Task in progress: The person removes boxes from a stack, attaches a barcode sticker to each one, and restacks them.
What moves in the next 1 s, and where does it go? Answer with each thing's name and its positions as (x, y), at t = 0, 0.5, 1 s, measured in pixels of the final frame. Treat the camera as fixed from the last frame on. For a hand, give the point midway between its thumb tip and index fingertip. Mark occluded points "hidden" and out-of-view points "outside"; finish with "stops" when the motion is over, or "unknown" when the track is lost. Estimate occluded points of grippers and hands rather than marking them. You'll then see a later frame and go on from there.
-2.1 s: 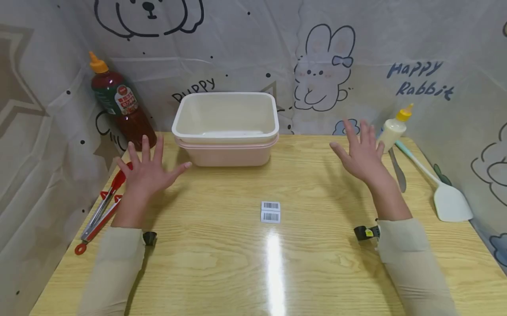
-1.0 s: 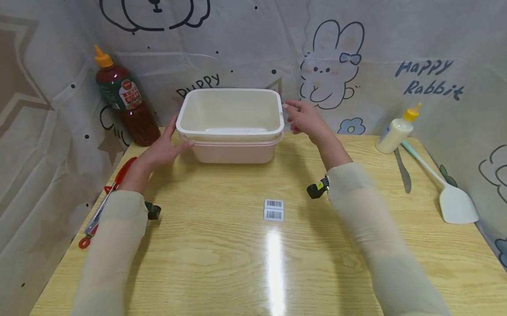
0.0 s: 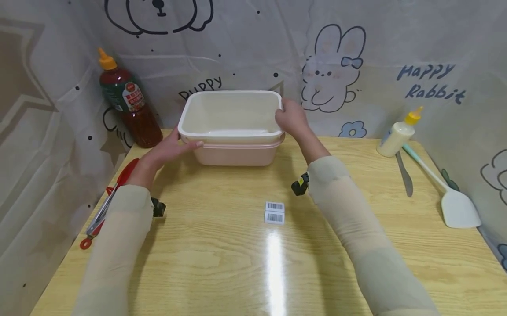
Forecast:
white plastic box: (232, 117) (232, 111) (236, 86)
right hand: (279, 111) (281, 99) (293, 67)

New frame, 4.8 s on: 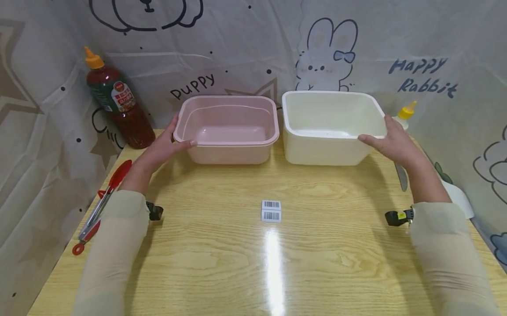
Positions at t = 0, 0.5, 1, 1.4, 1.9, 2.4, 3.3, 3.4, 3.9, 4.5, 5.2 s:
barcode sticker: (272, 205) (272, 205) (272, 205) (272, 205) (272, 205) (272, 205) (272, 205) (272, 205) (271, 200) (270, 202) (263, 183)
barcode sticker: (272, 216) (272, 216) (272, 216) (272, 216) (272, 216) (272, 216) (272, 216) (272, 216) (270, 211) (271, 212) (261, 194)
sticker backing sheet: (272, 211) (272, 211) (272, 211) (272, 211) (272, 211) (272, 211) (272, 211) (272, 211) (270, 205) (270, 208) (262, 190)
left hand: (189, 127) (190, 127) (185, 128) (195, 136) (245, 174) (257, 191) (259, 199) (259, 200) (259, 202) (260, 201) (260, 188)
right hand: (362, 125) (360, 125) (364, 124) (352, 129) (297, 173) (278, 196) (271, 204) (271, 204) (272, 203) (271, 200) (266, 182)

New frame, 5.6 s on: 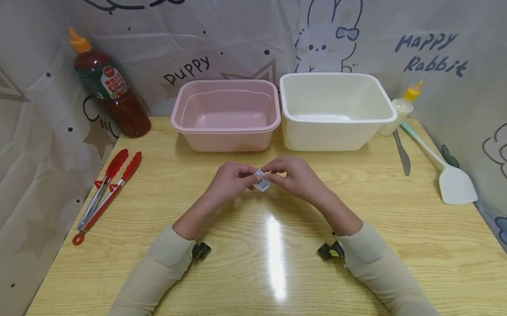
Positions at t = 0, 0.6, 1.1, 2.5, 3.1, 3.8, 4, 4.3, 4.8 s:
barcode sticker: (261, 175) (263, 178) (268, 170) (274, 158) (257, 160) (263, 155) (258, 149) (245, 146) (238, 147)
barcode sticker: (262, 184) (267, 188) (263, 185) (255, 200) stops
sticker backing sheet: (261, 181) (265, 183) (264, 180) (257, 195) stops
left hand: (261, 176) (262, 178) (259, 180) (260, 174) (259, 163) (255, 159) (247, 155) (234, 145) (230, 144)
right hand: (263, 174) (266, 175) (271, 169) (278, 155) (259, 162) (265, 151) (265, 147) (254, 145) (247, 145)

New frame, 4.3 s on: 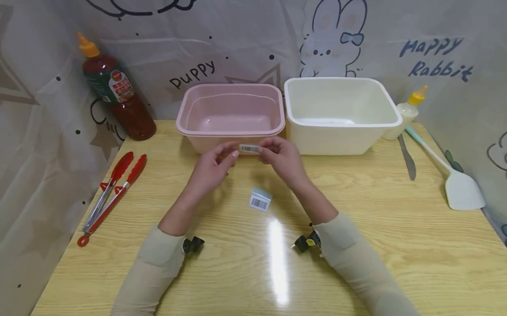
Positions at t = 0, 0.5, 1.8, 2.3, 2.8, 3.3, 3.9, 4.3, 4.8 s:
barcode sticker: (250, 149) (243, 150) (234, 148) (231, 144) (231, 143) (231, 142) (232, 149) stops
left hand: (239, 148) (234, 147) (227, 147) (226, 146) (226, 145) (226, 145) (227, 145) (230, 156) (231, 157)
right hand: (258, 148) (251, 148) (241, 147) (238, 146) (237, 145) (239, 145) (240, 147) (239, 161) (239, 157)

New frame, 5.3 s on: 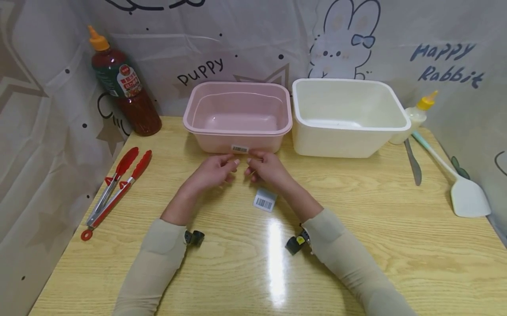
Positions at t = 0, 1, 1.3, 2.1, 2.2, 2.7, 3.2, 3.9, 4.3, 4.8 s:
barcode sticker: (264, 204) (264, 204) (264, 204) (264, 204) (264, 204) (264, 204) (264, 204) (264, 204) (262, 203) (270, 188)
sticker backing sheet: (265, 198) (265, 198) (265, 198) (265, 198) (265, 198) (265, 198) (265, 198) (265, 198) (264, 200) (272, 186)
left hand: (236, 157) (237, 157) (235, 154) (231, 151) (229, 150) (231, 152) (232, 152) (250, 165) (255, 169) (262, 172)
right hand: (247, 156) (241, 156) (239, 155) (239, 155) (241, 154) (238, 156) (242, 155) (269, 190) (269, 200) (273, 188)

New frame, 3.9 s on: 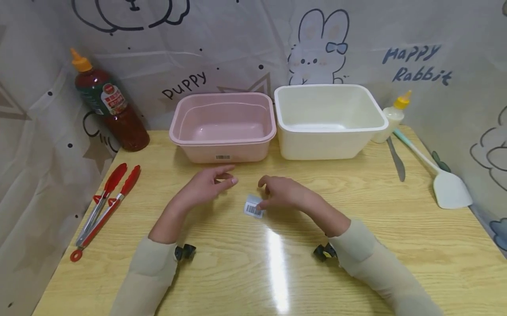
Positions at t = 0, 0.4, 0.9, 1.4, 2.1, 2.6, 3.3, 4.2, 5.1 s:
barcode sticker: (253, 210) (251, 209) (257, 194) (269, 187) (273, 177) (283, 175) (311, 160) (332, 155) (336, 150)
sticker backing sheet: (254, 205) (253, 205) (259, 192) (272, 186) (273, 181) (279, 185) (281, 204) (292, 203) (292, 203)
left hand: (236, 172) (241, 175) (248, 178) (263, 185) (265, 179) (271, 181) (268, 204) (316, 156) (329, 155)
right hand: (256, 195) (258, 206) (261, 193) (270, 188) (275, 176) (285, 170) (314, 159) (337, 153) (341, 150)

